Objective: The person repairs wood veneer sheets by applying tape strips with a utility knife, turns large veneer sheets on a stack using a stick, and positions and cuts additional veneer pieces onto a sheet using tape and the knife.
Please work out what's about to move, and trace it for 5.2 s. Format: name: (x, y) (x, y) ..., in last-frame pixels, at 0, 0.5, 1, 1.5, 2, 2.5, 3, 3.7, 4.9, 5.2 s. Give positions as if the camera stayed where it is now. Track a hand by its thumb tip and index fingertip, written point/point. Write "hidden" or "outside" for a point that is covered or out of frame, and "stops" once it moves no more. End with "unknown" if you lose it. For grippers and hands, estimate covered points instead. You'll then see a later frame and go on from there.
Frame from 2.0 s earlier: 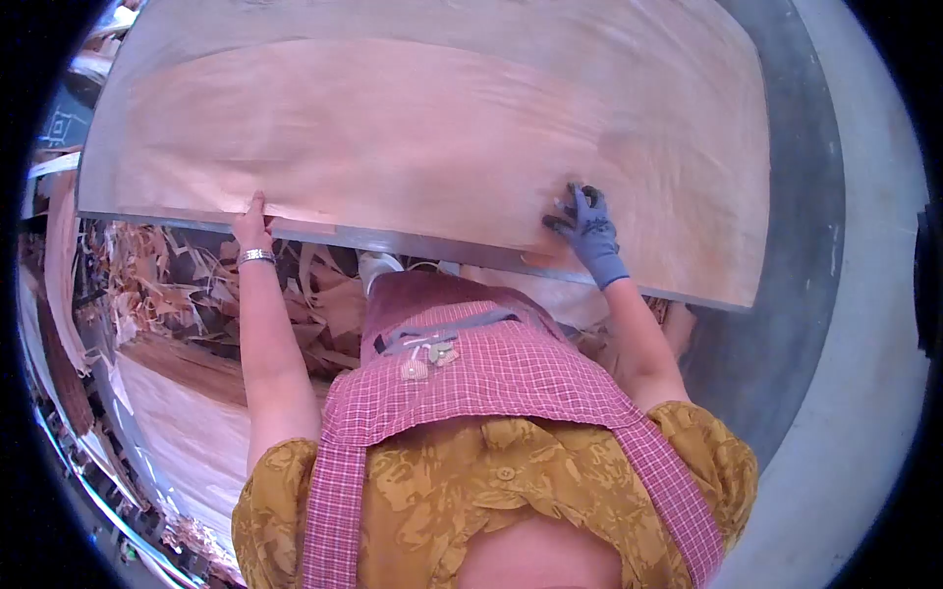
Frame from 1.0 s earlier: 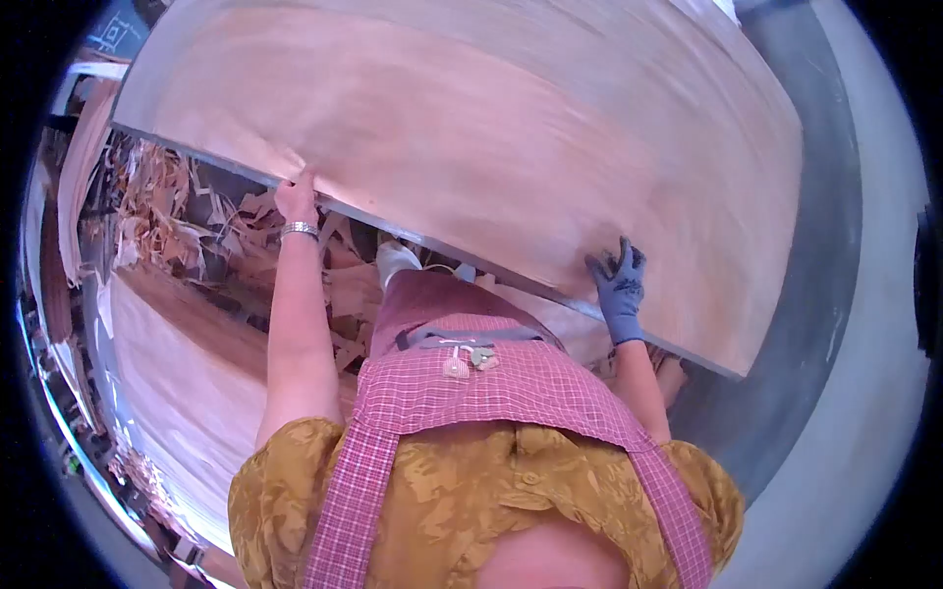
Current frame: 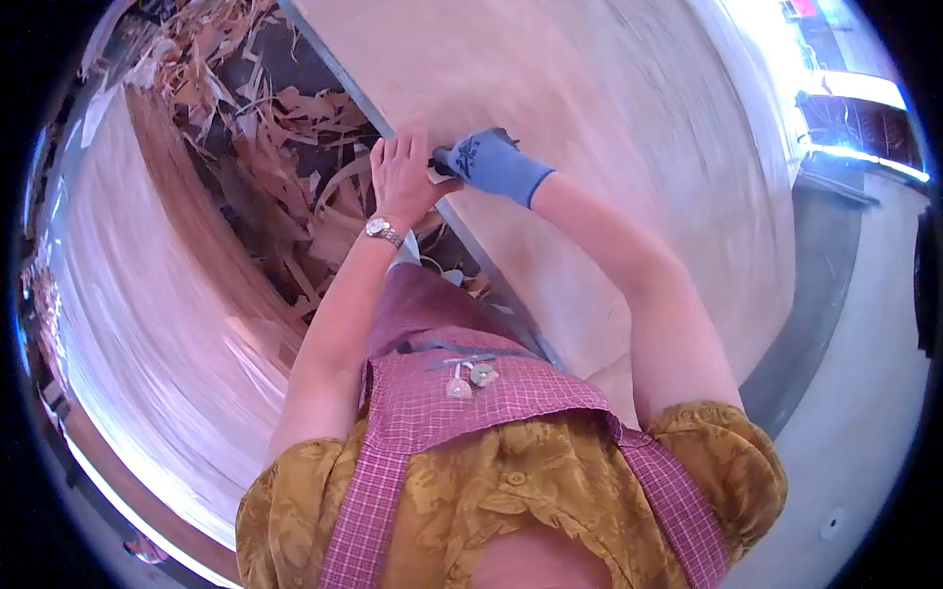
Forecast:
utility knife: (454, 156) (501, 145) (598, 193) (621, 313) (570, 381) (580, 293) (581, 288) (602, 284) hidden hidden
smaller pinkish veneer sheet: (508, 103) (508, 103) (508, 103) (508, 103) (508, 103) (508, 103) (558, 91) (678, 57) (569, 14) (569, 14)
left hand: (457, 184)/(424, 118) (494, 190)/(490, 119) (524, 196)/(552, 150) (578, 262)/(613, 239) (593, 316)/(631, 294) (618, 169)/(633, 156) (602, 65)/(603, 65) (634, 84)/(656, 86) unknown
right hand: (459, 168)/(452, 161) (506, 153)/(498, 146) (600, 202)/(602, 195) (622, 322)/(627, 315) (563, 389)/(574, 383) (579, 299)/(589, 290) (573, 294)/(586, 289) (598, 283)/(603, 284) unknown

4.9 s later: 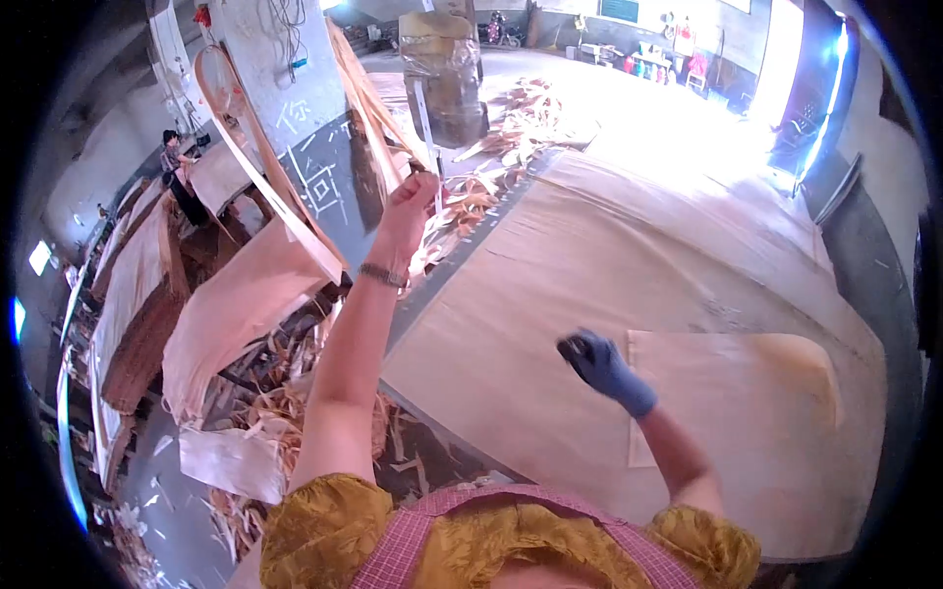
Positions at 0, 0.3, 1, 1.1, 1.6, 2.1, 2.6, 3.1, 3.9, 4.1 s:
utility knife: (578, 349) (438, 191) (443, 285) (468, 289) (649, 426) (717, 550) (716, 577) (734, 563) (797, 512) (786, 514)
white tape strip: (423, 125) (426, 206) (435, 216) (454, 212) (602, 452) (719, 537) (731, 553) (737, 548) (800, 501) (791, 496)
left hand: (429, 178)/(437, 183) (426, 258)/(428, 259) (439, 196)/(438, 190) (428, 204)/(475, 219) (604, 326)/(663, 339) (726, 525)/(715, 525) (738, 531)/(734, 525) (728, 541)/(734, 529) (727, 558)/(746, 537) (750, 533)/(765, 515)
right hand: (562, 350)/(572, 349) (422, 186)/(433, 177) (426, 269)/(433, 278) (449, 274)/(456, 280) (637, 415)/(641, 409) (709, 546)/(712, 537) (715, 573)/(714, 570) (732, 563)/(729, 561) (795, 509)/(790, 509) (785, 505)/(780, 506)

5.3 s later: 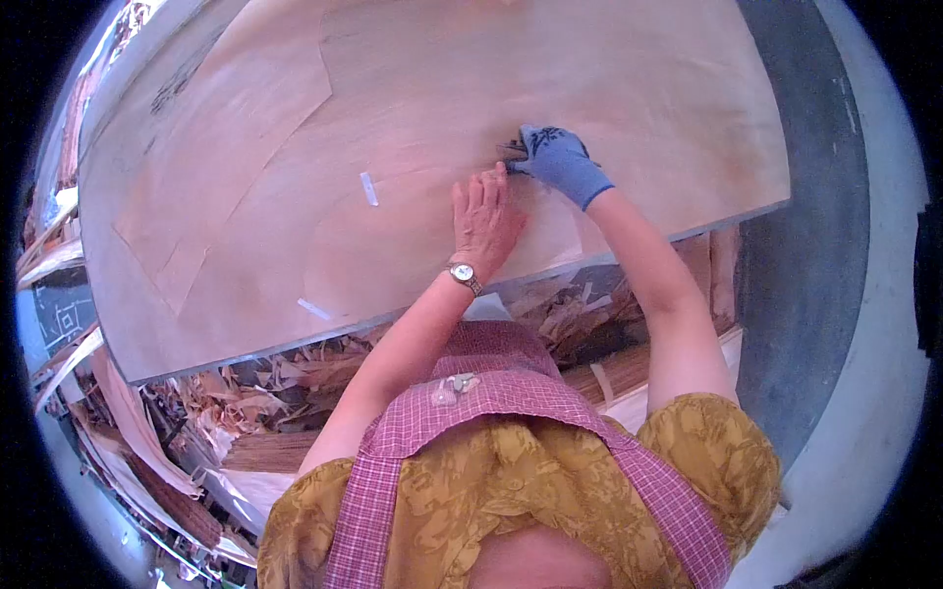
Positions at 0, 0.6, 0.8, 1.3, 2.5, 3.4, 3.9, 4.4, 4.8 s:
utility knife: (522, 147) (587, 200) (592, 210) (615, 231) (540, 275) (562, 242) (565, 237) (564, 234) (555, 269)
large veneer sheet with dark cracks: (398, 96) (398, 96) (398, 96) (398, 96) (405, 125) (372, 156) (364, 163) (390, 148) (372, 142)
white tape strip: (501, 169) (584, 220) (578, 227) (599, 243) (569, 271) stops
half-oval veneer patch: (435, 236) (435, 236) (435, 236) (435, 236) (428, 239) (390, 255) (389, 254) (394, 251) (404, 263)
veneer offcut scrap: hidden hidden hidden hidden hidden (332, 323) (329, 327) (461, 308) (463, 354)
left hand: (521, 213)/(505, 164) (537, 210)/(532, 163) (544, 215)/(539, 170) (576, 266)/(588, 223) (461, 309)/(461, 308) (425, 313)/(384, 289) (393, 289)/(353, 272) (485, 323)/(474, 292) (474, 382)/(476, 365)
right hand: (515, 162)/(529, 144) (579, 208)/(582, 200) (575, 217)/(588, 206) (598, 235)/(595, 238) (543, 279)/(543, 266) (556, 248)/(566, 233) (561, 240)/(571, 227) (562, 237)/(569, 224) (554, 269)/(554, 252)

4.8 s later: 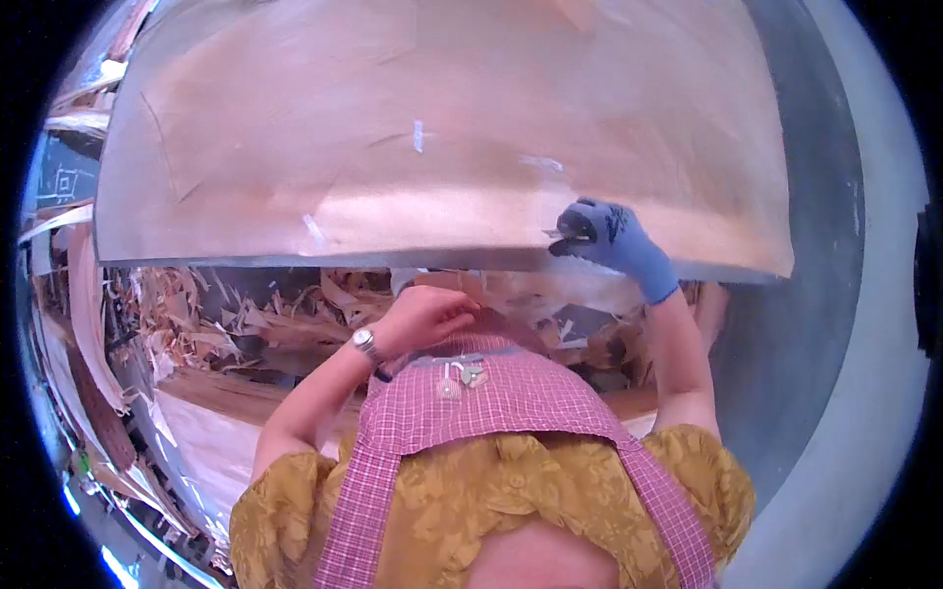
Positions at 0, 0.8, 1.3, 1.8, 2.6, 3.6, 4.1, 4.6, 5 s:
utility knife: (569, 234) (618, 177) (596, 131) outside outside hidden (294, 27) (411, 45) (442, 55)
smaller pinkish veneer sheet: (273, 74) (273, 74) (273, 74) (374, 114) outside hidden (335, 9) (335, 38) (353, 34)
large veneer sheet with dark cracks: (449, 88) (434, 68) (389, 60) (346, 72) stops
half-oval veneer patch: (435, 199) (453, 232) (434, 233) hidden hidden hidden hidden hidden hidden
left hand: (466, 323)/(470, 310) (306, 175)/(287, 146) (247, 141)/(227, 117) (210, 94)/(211, 87) outside unknown
right hand: (568, 233)/(571, 220) (610, 172)/(627, 150) (588, 131)/(600, 113) outside outside unknown

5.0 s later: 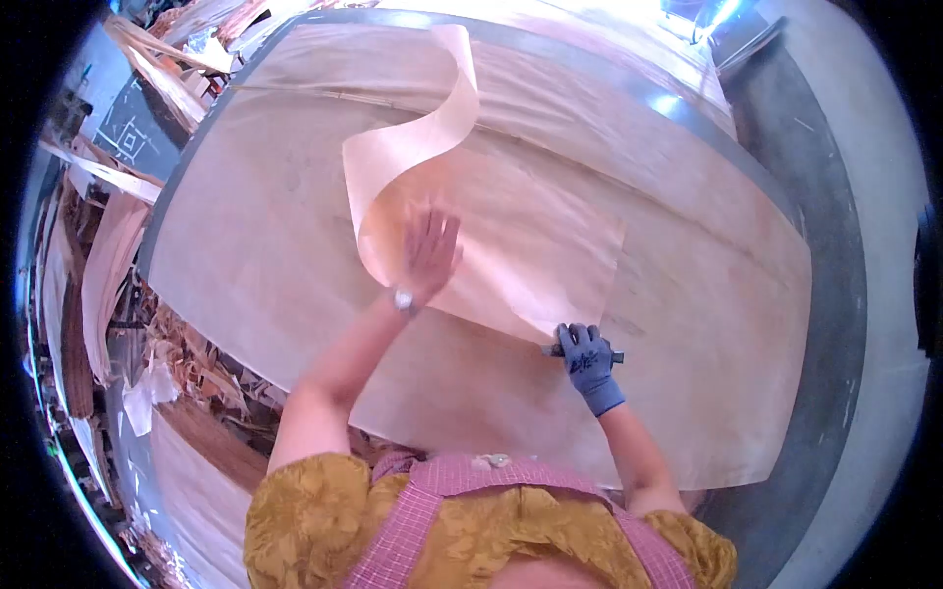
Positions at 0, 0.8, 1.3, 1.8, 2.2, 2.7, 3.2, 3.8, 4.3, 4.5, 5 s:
utility knife: (578, 353) (585, 353) (640, 246) (624, 344) (624, 354) (607, 323) (604, 313) (618, 324) (614, 321) (616, 321) (377, 213)
smaller pinkish veneer sheet: (479, 221) (462, 232) (434, 204) (476, 228) (488, 238) (464, 239) (458, 242) (470, 260) (458, 257) (455, 257) (448, 254)
left hand: (455, 241)/(452, 212) (329, 150)/(325, 142) (256, 131)/(256, 134) (276, 201)/(282, 201) (291, 206)/(292, 209) (286, 209)/(284, 212) (285, 220)/(277, 216) (420, 250)/(412, 211) (302, 214)/(285, 198) (290, 202)/(276, 188) (301, 208)/(291, 188)
right hand: (568, 349)/(564, 329) (575, 349)/(571, 328) (630, 244)/(633, 226) (621, 337)/(621, 318) (615, 347)/(617, 329) (595, 316)/(619, 295) (586, 312)/(614, 296) (597, 325)/(623, 306) (593, 320)/(619, 299) (597, 318)/(618, 300) (379, 223)/(378, 210)

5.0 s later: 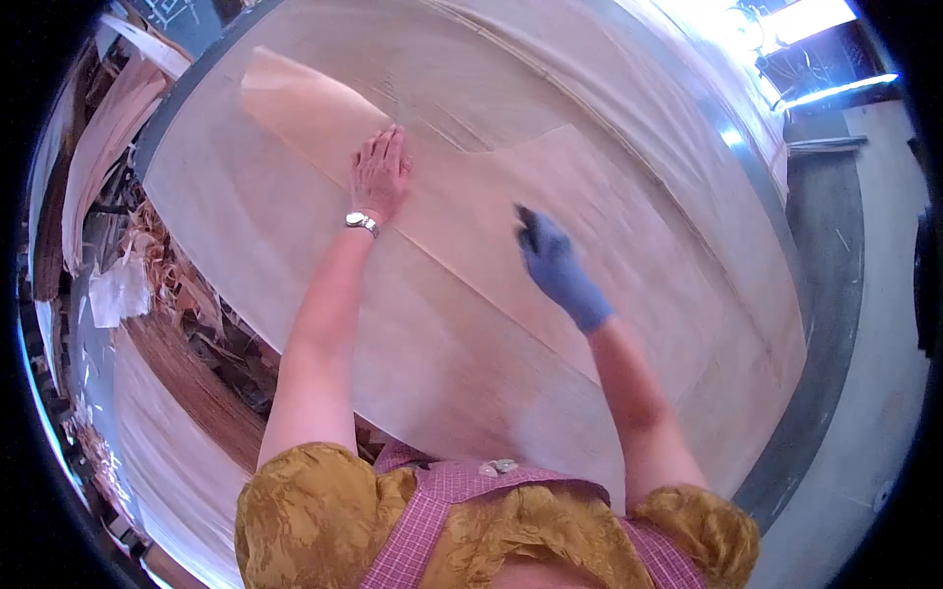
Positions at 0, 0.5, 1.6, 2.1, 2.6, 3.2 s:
utility knife: (526, 221) (406, 157) (606, 387) (706, 446) (493, 181) (480, 164)
left hand: (403, 160)/(398, 128) (392, 157)/(384, 120) (516, 284)/(516, 234) (523, 287)/(511, 238) (506, 263)/(504, 230) (448, 179)/(431, 116)
right hand: (526, 236)/(526, 217) (417, 172)/(425, 159) (611, 398)/(608, 388) (698, 447)/(697, 443) (501, 190)/(504, 183) (481, 170)/(483, 165)

